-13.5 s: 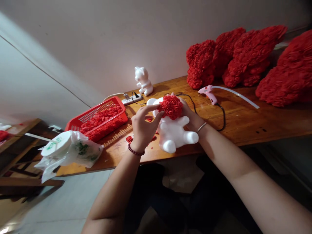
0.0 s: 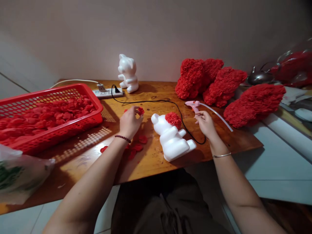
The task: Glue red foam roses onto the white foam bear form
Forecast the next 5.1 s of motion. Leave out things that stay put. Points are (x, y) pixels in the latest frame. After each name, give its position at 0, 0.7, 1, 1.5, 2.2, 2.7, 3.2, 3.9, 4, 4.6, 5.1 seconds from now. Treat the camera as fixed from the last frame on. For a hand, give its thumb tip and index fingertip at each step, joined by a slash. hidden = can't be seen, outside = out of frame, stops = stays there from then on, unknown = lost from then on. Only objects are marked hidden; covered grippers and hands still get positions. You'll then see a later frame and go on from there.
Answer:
pink hot glue gun: (194, 105) (194, 105) (197, 102) (202, 97) (199, 98) (194, 83) (166, 97) (174, 96) (175, 96) (175, 97) (171, 102)
red foam rose: (141, 111) (144, 114) (145, 115) (147, 115) (148, 115) (152, 109) (155, 112) (160, 112) (160, 112) (163, 113) (161, 116)
red foam rose: hidden hidden hidden (143, 117) (144, 115) (146, 111) (151, 114) (153, 116) (154, 115) (156, 118) (153, 116)
left hand: (142, 115)/(140, 109) (145, 117)/(144, 116) (147, 117)/(144, 114) (151, 117)/(149, 112) (147, 115)/(147, 115) (153, 110)/(147, 112) (156, 115)/(148, 118) (158, 115)/(152, 117) (159, 117)/(152, 117) (160, 120)/(150, 120) (157, 115)/(149, 120)
right hand: (195, 116)/(196, 115) (190, 111)/(195, 107) unknown

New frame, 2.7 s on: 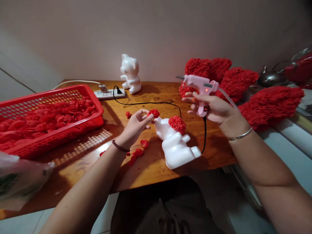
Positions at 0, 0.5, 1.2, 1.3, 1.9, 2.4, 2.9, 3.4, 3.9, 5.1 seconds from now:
pink hot glue gun: (201, 86) (170, 102) (179, 101) (179, 100) (180, 102) (175, 107) (175, 108) (179, 106) (191, 103) (176, 111)
red foam rose: (155, 113) (155, 119) (161, 119) (161, 119) (164, 120) (162, 125) (163, 125) (166, 123) (176, 118) (161, 127)
red foam rose: (148, 116) (153, 119) (156, 122) (156, 121) (159, 124) (156, 121) (157, 122) (157, 123) (146, 128) hidden
left hand: (156, 115)/(150, 116) (159, 121)/(150, 123) (161, 121)/(154, 122) (162, 123)/(154, 123) (163, 127)/(152, 126) (160, 122)/(151, 126) (164, 125)/(151, 125) (162, 123)/(150, 127) (149, 128)/(146, 128) (162, 128)/(163, 119)
right hand: (190, 94)/(188, 98) (152, 118)/(162, 117) (164, 114)/(168, 115) (165, 114)/(168, 116) (164, 115)/(170, 115) (161, 123)/(168, 122) (160, 125)/(168, 124) (164, 123)/(171, 121) (173, 119)/(178, 116) (158, 125)/(169, 125)

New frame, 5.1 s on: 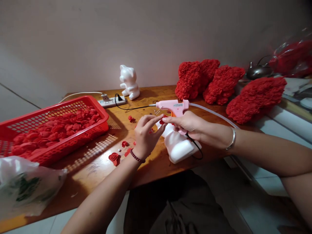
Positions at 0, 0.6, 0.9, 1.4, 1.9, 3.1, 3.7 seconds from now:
pink hot glue gun: (174, 107) (212, 105) (213, 113) (206, 129) (195, 132) (206, 130) (191, 103)
red foam rose: (162, 121) (160, 119) (164, 120) (161, 120) (160, 120) (161, 120) (169, 125)
left hand: (164, 124)/(163, 116) (164, 121)/(162, 115) (166, 122)/(164, 120) (162, 124)/(162, 117) (161, 124)/(161, 118) (161, 124)/(162, 117) (168, 129)/(168, 123)
right hand: (159, 121)/(170, 120) (200, 110)/(200, 114) (201, 120)/(206, 123) (202, 132)/(206, 133) (196, 134)/(199, 135) (200, 133)/(204, 135) (183, 114)/(183, 113)

